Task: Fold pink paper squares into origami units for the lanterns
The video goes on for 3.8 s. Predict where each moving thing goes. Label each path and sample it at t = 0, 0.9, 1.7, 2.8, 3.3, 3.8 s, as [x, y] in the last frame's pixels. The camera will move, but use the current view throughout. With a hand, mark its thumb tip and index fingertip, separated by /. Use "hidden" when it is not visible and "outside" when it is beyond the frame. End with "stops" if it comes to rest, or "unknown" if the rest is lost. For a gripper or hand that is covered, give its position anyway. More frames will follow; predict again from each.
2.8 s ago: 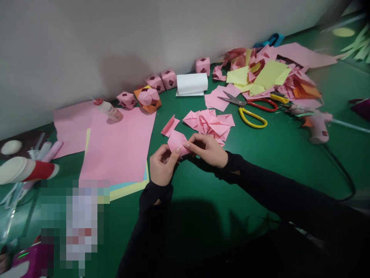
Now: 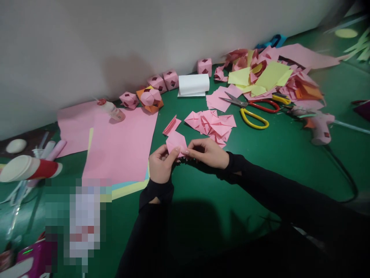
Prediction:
right hand: [181, 154]/[188, 158] [181, 162]/[185, 164] [181, 155]/[188, 159] [185, 146]/[185, 148] [182, 155]/[189, 152] [182, 155]/[191, 152]

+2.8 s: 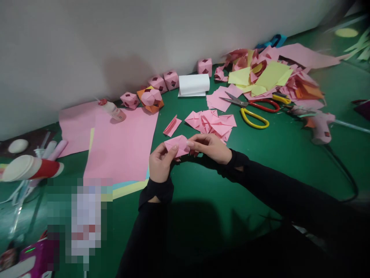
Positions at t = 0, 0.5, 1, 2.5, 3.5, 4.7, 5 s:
left hand: [179, 145]/[178, 143] [183, 147]/[182, 146] stops
right hand: [186, 146]/[186, 148] [183, 155]/[190, 151] [183, 155]/[191, 152] [182, 153]/[192, 152] [184, 153]/[192, 151] [184, 146]/[187, 148] [184, 147]/[191, 147]

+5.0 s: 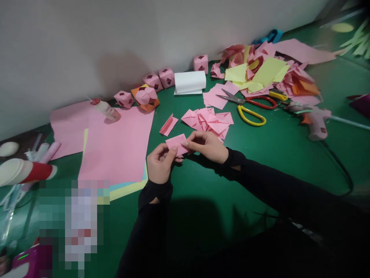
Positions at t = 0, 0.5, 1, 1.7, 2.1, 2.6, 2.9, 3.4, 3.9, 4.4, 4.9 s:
left hand: [179, 145]/[177, 147] [182, 147]/[180, 145] [185, 150]/[184, 146] [179, 147]/[179, 144] [179, 146]/[179, 144] [177, 145]/[176, 146] [177, 145]/[176, 148] [182, 148]/[180, 152] [179, 145]/[177, 146] [180, 146]/[178, 148] [176, 145]/[176, 147]
right hand: [181, 147]/[188, 147] [181, 146]/[189, 148] [184, 143]/[191, 146] [180, 151]/[188, 153] [180, 151]/[188, 152] [179, 154]/[187, 155] [179, 155]/[187, 157] [181, 144]/[186, 148] [180, 150]/[185, 151] stops

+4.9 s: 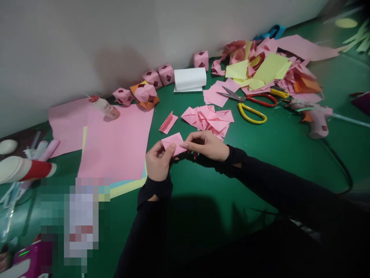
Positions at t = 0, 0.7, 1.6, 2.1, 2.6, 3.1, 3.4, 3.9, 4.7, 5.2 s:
left hand: [176, 142]/[175, 144] [176, 142]/[175, 144] [179, 143]/[178, 142] [184, 145]/[182, 143] [182, 145]/[180, 143] [182, 145]/[181, 142] [180, 144]/[179, 142] [177, 142]/[176, 142] [185, 147]/[183, 143] [181, 145]/[181, 145]
right hand: [180, 149]/[187, 150] [180, 146]/[187, 151] [179, 145]/[185, 147] [181, 139]/[188, 143] [180, 145]/[188, 146] [180, 144]/[190, 147] [180, 143]/[188, 148] [182, 146]/[188, 152] [182, 142]/[188, 147] [181, 142]/[188, 146]

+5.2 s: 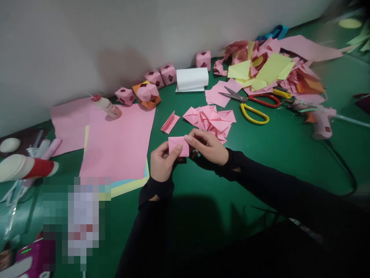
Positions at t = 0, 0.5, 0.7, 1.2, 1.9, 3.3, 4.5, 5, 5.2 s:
right hand: [183, 142]/[190, 146] [186, 137]/[190, 144] [184, 142]/[189, 148] [182, 149]/[188, 153] [184, 141]/[191, 147] [184, 145]/[192, 150] [184, 143]/[189, 151] [181, 156]/[189, 161] [180, 154]/[185, 158]

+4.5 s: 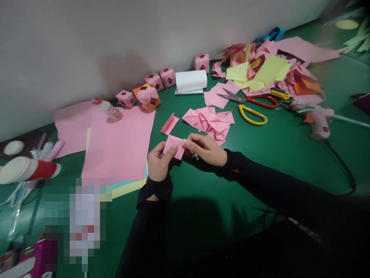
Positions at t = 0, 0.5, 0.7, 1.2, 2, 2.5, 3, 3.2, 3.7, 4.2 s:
pink folded origami unit: [175, 147] [174, 146] [173, 144] [177, 146] [183, 150] [203, 115] [199, 116] stops
pink creased paper piece: [169, 124] [169, 124] [169, 124] [169, 124] [169, 124] [169, 124] [172, 124] [178, 131] [179, 139] [178, 141]
left hand: [178, 144]/[176, 148] [177, 144]/[177, 144] [176, 143]/[176, 143] [180, 145]/[180, 140] [184, 146]/[184, 149] [170, 123]/[163, 122] [167, 126]/[166, 122] [172, 136]/[172, 131] [171, 141]/[172, 143] [179, 140]/[177, 140]
right hand: [183, 145]/[189, 152] [180, 157]/[188, 162] [179, 155]/[184, 159] [180, 149]/[191, 155] [187, 138]/[193, 147] [211, 115]/[210, 115] [206, 124]/[201, 116] [192, 140]/[191, 123] [185, 140]/[186, 137] [186, 138]/[185, 135]

